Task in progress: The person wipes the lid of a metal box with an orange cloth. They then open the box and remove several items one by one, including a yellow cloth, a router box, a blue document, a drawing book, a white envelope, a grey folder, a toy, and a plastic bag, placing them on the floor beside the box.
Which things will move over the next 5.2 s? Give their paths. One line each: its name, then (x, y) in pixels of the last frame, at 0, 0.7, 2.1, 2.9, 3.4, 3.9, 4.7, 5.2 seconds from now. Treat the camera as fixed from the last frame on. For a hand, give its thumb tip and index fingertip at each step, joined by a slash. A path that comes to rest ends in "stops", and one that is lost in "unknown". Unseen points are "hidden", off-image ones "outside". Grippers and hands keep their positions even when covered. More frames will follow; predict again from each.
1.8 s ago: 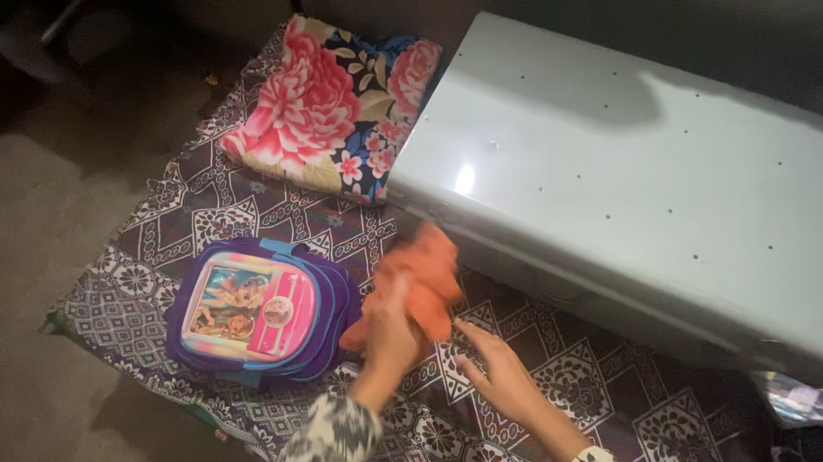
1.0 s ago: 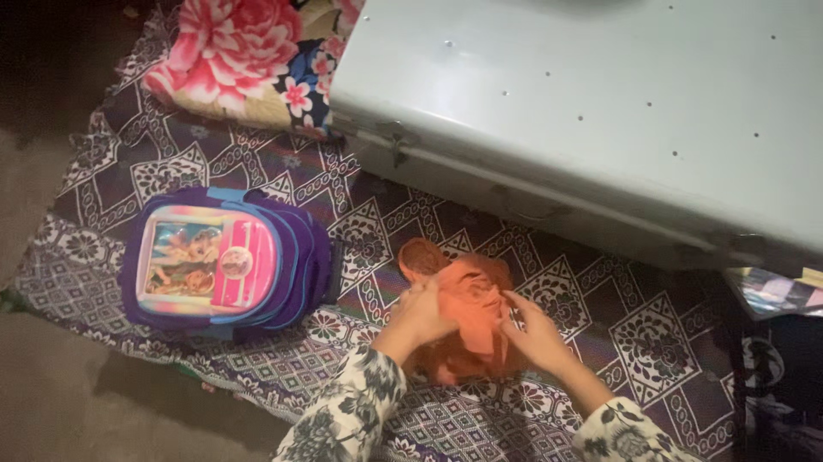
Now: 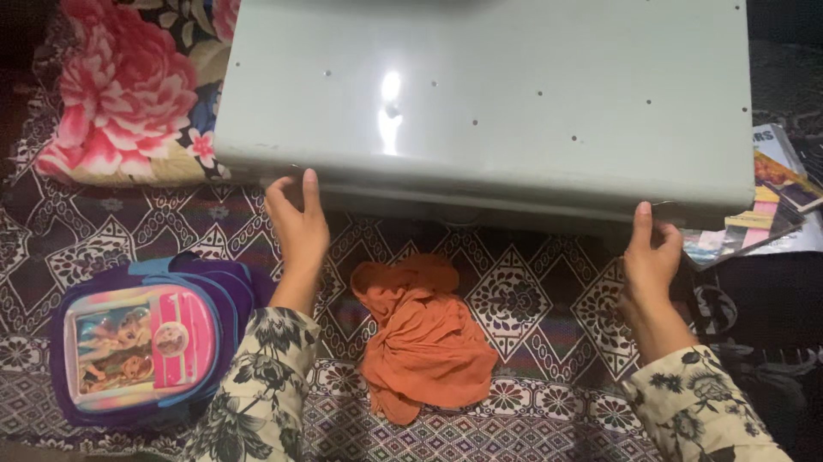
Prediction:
grey metal trunk lid: (489, 83) (488, 82) outside outside outside outside outside outside
left hand: (311, 175)/(289, 179) (323, 174)/(297, 181) outside outside outside unknown
right hand: (648, 207)/(650, 220) (645, 213)/(650, 216) outside outside outside unknown

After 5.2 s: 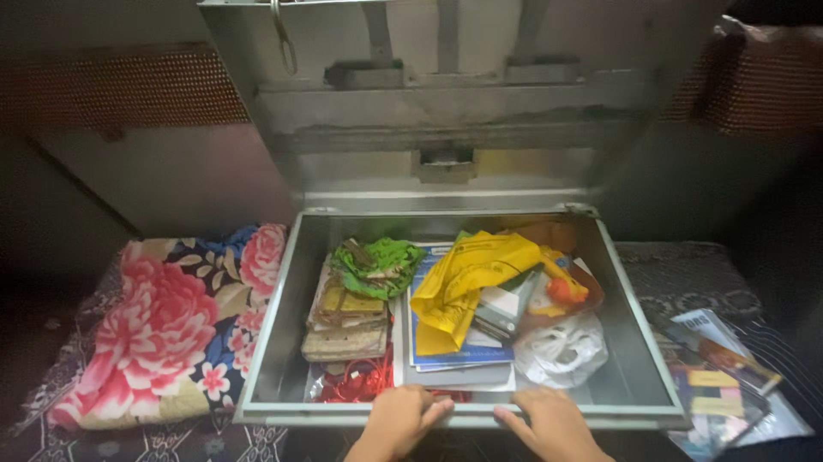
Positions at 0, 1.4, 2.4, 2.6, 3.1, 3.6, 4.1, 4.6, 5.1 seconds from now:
yellow cloth bag: (465, 280) (465, 280) (465, 280) (477, 289) (484, 307) (522, 344) (569, 353) (627, 382) (817, 449)
left hand: (451, 408)/(433, 415) (458, 408)/(439, 417) (451, 337)/(410, 322) (454, 320)/(411, 314) (447, 342)/(458, 334) (476, 367)/(479, 373) (488, 354)/(480, 338) (653, 395)/(629, 351) (820, 446)/(774, 377)
right hand: (499, 414)/(511, 402) (500, 414)/(531, 425) (499, 369)/(513, 389) (496, 360)/(512, 379) (504, 348)/(516, 361) (525, 368)/(535, 358) (583, 381)/(578, 366) (688, 410)/(710, 389) outside

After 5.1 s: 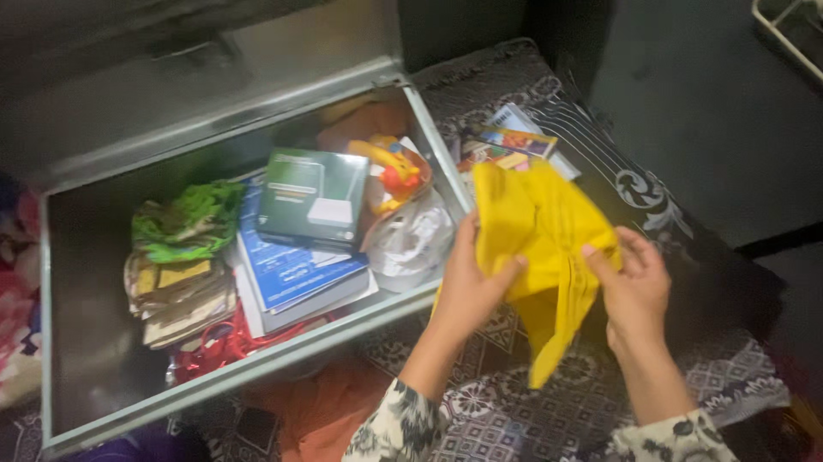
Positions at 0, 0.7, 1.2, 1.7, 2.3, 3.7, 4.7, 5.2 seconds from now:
yellow cloth bag: (540, 250) (601, 254) (592, 292) stops
green router box: (311, 199) (311, 199) (311, 199) (311, 199) (311, 199) (343, 197) (633, 201) (618, 218)
left hand: (520, 260)/(490, 207) (564, 222)/(550, 178) (529, 196)/(504, 169) (386, 203)/(365, 190) (275, 239)/(256, 230) (262, 249)/(256, 239) (596, 218)/(569, 204) (581, 230)/(561, 216)
right hand: (589, 251)/(612, 230) (595, 226)/(618, 196) (571, 255)/(587, 223) (513, 181)/(525, 155) (356, 213)/(366, 190) (376, 205)/(377, 211) (701, 221)/(713, 207) (675, 247)/(683, 232)

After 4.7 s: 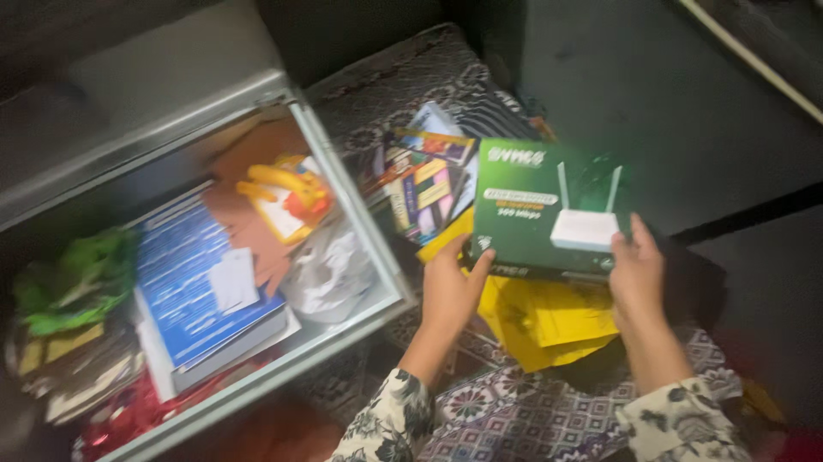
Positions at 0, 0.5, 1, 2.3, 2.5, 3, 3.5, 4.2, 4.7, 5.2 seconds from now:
green router box: (550, 209) (541, 227) (544, 231) (581, 232) stops
blue printed document with white slips: (203, 276) (203, 276) (203, 276) (203, 276) (203, 276) (195, 283) (199, 283) (178, 290) (182, 259) (380, 202)
left hand: (490, 251)/(467, 232) (489, 255)/(472, 237) (474, 248)/(453, 218) (131, 341)/(120, 338) (143, 338)/(134, 335) (151, 337)/(139, 331) (151, 340)/(145, 335) (107, 355)/(95, 345) (76, 363)/(54, 343) (289, 296)/(279, 264)
right hand: (613, 234)/(628, 214) (597, 256)/(606, 237) (560, 235)/(587, 205) (214, 318)/(223, 307) (213, 307)/(224, 288) (214, 323)/(228, 293) (229, 316)/(250, 292) (199, 307)/(206, 288) (244, 307)/(249, 278) (450, 267)/(459, 231)

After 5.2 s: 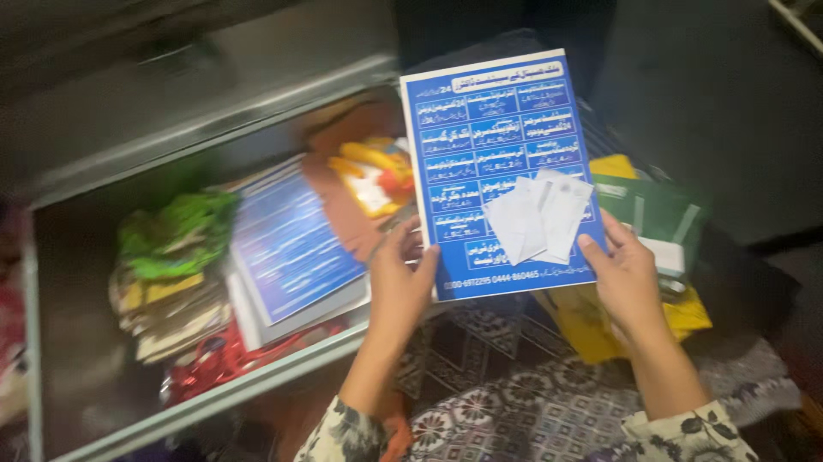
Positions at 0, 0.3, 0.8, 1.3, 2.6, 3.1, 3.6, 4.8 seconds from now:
blue printed document with white slips: (502, 177) (594, 193) (611, 217) (610, 215) (571, 263) stops
blue printed document: (293, 246) (293, 246) (293, 246) (293, 246) (293, 246) (279, 237) (289, 240) (397, 168)
left hand: (435, 247)/(423, 219) (555, 245)/(539, 214) (586, 262)/(570, 242) (576, 268)/(557, 244) (290, 270)/(279, 254) (282, 295)/(252, 286) (278, 296)/(242, 283) (341, 240)/(327, 227)
right hand: (582, 239)/(587, 208) (681, 252)/(688, 226) (697, 255)/(709, 237) (697, 257)/(717, 241) (383, 252)/(379, 219) (317, 282)/(325, 266) (329, 279)/(339, 257) (472, 216)/(479, 183)

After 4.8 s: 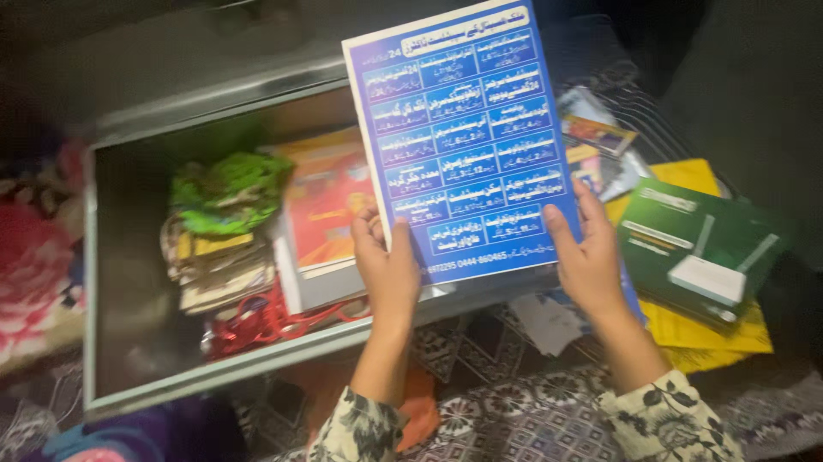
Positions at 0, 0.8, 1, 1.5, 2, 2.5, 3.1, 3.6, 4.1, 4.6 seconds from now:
blue printed document: (460, 148) (661, 216) (661, 222) (657, 213) (661, 221) (592, 245) stops
left hand: (400, 216)/(385, 200) (627, 245)/(601, 216) (622, 249)/(597, 224) (623, 270)/(599, 237) (616, 274)/(601, 242) (367, 239)/(356, 222) (299, 256)/(276, 244) (301, 265)/(285, 243) (306, 267)/(286, 248) (308, 267)/(282, 250)
right hand: (547, 208)/(556, 175) (756, 262)/(762, 247) (754, 260)/(763, 248) (733, 269)/(766, 252) (663, 252)/(695, 223) (490, 236)/(496, 201) (366, 254)/(377, 234) (367, 253)/(377, 223) (359, 262)/(379, 225) (364, 250)/(381, 224)

